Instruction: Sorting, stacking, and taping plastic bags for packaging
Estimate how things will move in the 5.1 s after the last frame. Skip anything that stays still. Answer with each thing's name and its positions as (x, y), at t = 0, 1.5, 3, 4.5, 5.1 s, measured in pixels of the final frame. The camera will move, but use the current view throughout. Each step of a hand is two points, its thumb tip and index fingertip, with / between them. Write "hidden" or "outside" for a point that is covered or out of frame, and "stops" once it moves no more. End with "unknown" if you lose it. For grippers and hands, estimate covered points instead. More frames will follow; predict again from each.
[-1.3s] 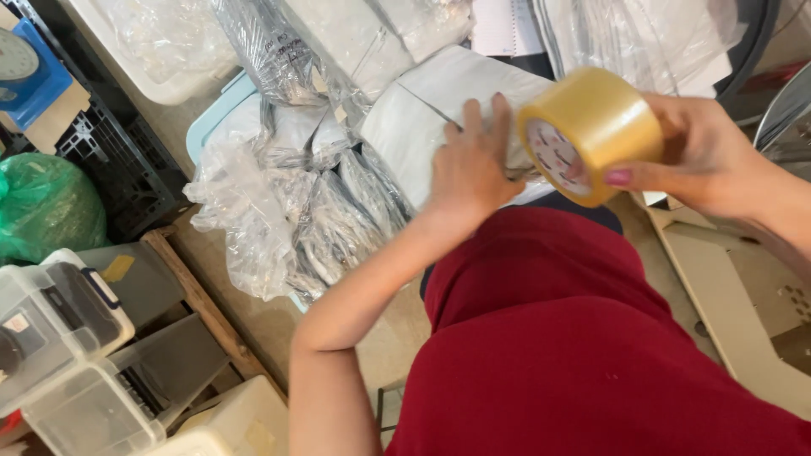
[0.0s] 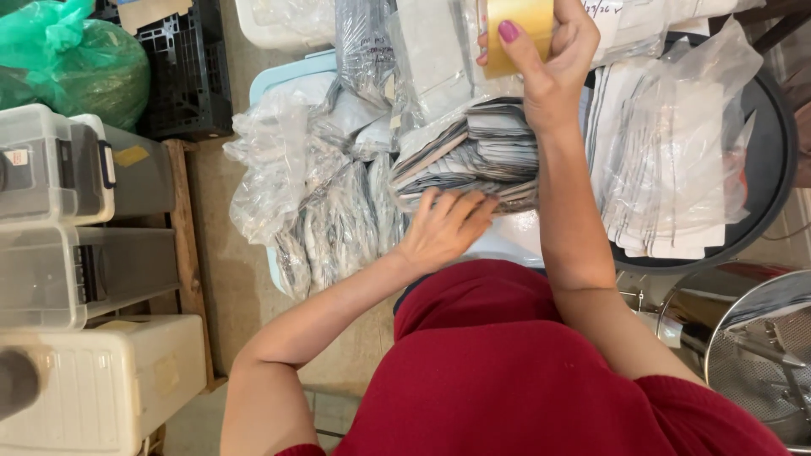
roll of yellowish packing tape: (517, 35) outside (507, 191) (505, 182) (516, 171)
red-handled scissors: (734, 171) (734, 171) (734, 171) (734, 171) (720, 155)
plastic-wrapped bundle of white pouches: (466, 155) (472, 117) (464, 118) (475, 113) (481, 106)
left hand: (495, 223)/(497, 201) (499, 121)/(480, 120) (468, 58)/(478, 49) (521, 97)/(490, 37) (531, 131)/(468, 108)
right hand: (503, 21)/outside outside (515, 191)/(510, 171) (637, 160)/(652, 132) (725, 185)/(736, 182)

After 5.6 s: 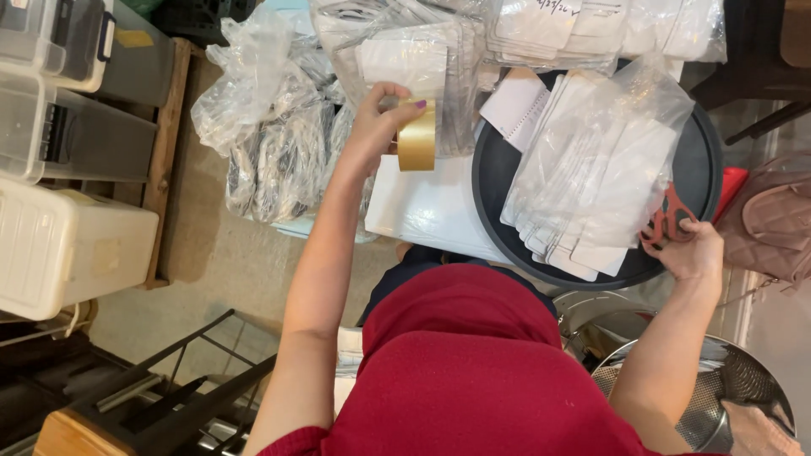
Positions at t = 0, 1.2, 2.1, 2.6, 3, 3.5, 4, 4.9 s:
roll of yellowish packing tape: (416, 136) (415, 139) (412, 144) (393, 186) (414, 186) (455, 188) (461, 144) (434, 163)
red-handled scissors: (667, 210) (543, 152) (480, 93) (534, 138) (588, 164) stops
plastic-wrapped bundle of white pouches: (403, 70) (403, 70) (403, 70) (403, 70) (403, 70) (403, 70) (403, 55) (406, 50)
left hand: (425, 104)/(407, 102) (423, 96)/(419, 102) (420, 103)/(422, 105) (406, 148)/(408, 147) (426, 173)/(426, 151) (468, 201)/(467, 163) (346, 21)/outside outside
right hand: (680, 229)/(684, 227) (541, 170)/(564, 162) (491, 114)/(499, 118) (545, 167)/(570, 152) (582, 189)/(608, 172) (468, 168)/(469, 161) (495, 132)/(496, 130) (468, 159)/(473, 167)

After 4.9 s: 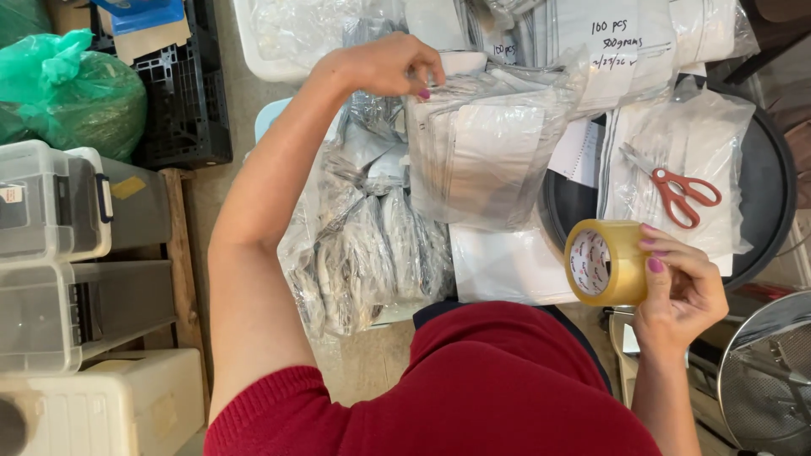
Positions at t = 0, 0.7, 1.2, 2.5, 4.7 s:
roll of yellowish packing tape: (607, 262) (600, 262) (589, 256) (589, 289) (493, 427)
plastic-wrapped bundle of white pouches: (488, 146) (493, 150) (492, 155) (510, 186) (507, 326)
left hand: (422, 94)/(437, 91) (454, 91)/(441, 103) (439, 116)/(439, 101) (457, 174)/(467, 158) (501, 424)/(485, 343)
right hand: (657, 254)/(660, 258) (650, 249)/(652, 252) (635, 239)/(637, 244) (610, 254)/(612, 255) unknown

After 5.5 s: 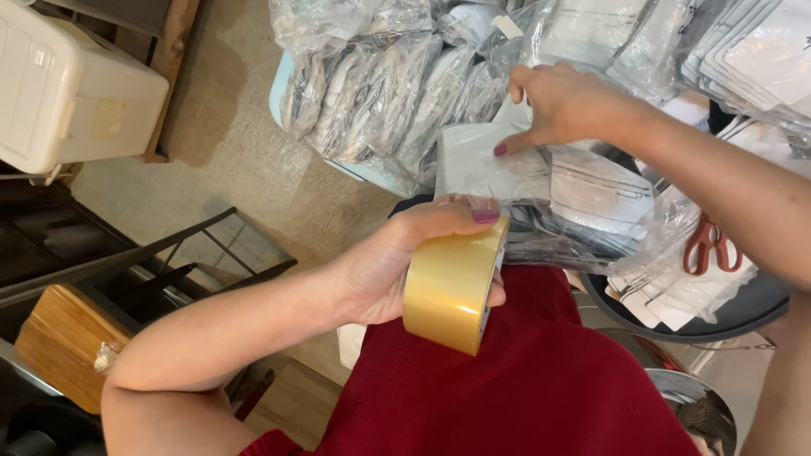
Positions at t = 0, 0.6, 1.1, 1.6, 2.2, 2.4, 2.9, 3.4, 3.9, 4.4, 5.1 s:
roll of yellowish packing tape: (455, 281) (452, 241) (455, 260) (481, 250) (483, 209) (494, 206) (490, 173) (481, 204) (477, 192) (501, 139) (504, 106)
plastic-wrapped bundle of white pouches: (545, 193) (556, 193) (573, 199) (606, 179) (611, 146) (611, 146) (589, 151) (559, 119) (560, 118) (578, 99) (603, 73)
left hand: (492, 218)/(492, 237) (479, 176)/(501, 174) (490, 199)/(502, 220) (517, 209)/(520, 206) (503, 214)/(522, 155) (509, 212)/(533, 153) (493, 161)/(523, 110) (506, 179)/(503, 150) (504, 173)/(505, 147) (540, 116)/(537, 106) (537, 68)/(526, 69)
right hand: (495, 159)/(513, 114) (496, 232)/(506, 176) (487, 224)/(492, 208) (514, 152)/(525, 153) (537, 101)/(570, 105) (547, 115)/(570, 86) (568, 115)/(559, 59) (493, 96)/(513, 29) (505, 114)/(530, 26) unknown

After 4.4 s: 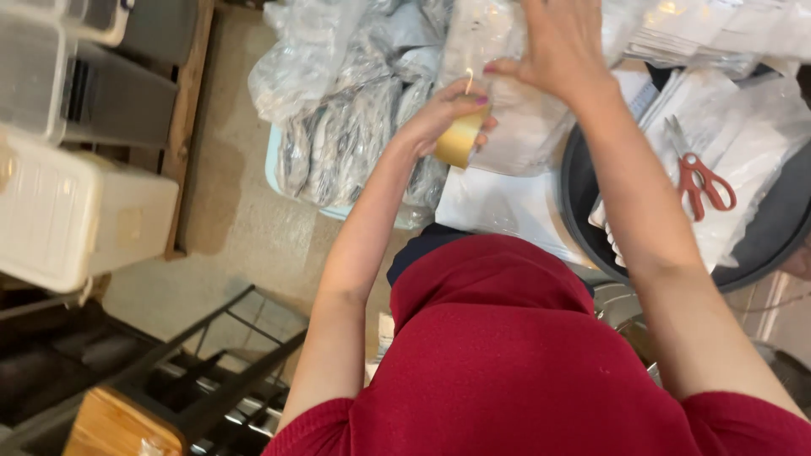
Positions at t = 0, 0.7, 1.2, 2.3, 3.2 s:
roll of yellowish packing tape: (461, 133) (457, 107) (457, 108) (462, 192) (508, 216)
red-handled scissors: (692, 168) (694, 164) (628, 146) (588, 182) (700, 188)
plastic-wrapped bundle of white pouches: (508, 77) (522, 51) (522, 51) (522, 51) (499, 56)
left hand: (487, 104)/(483, 98) (473, 68)/(466, 72) (475, 68)/(468, 74) (487, 182)/(487, 179) (534, 237)/(535, 237)

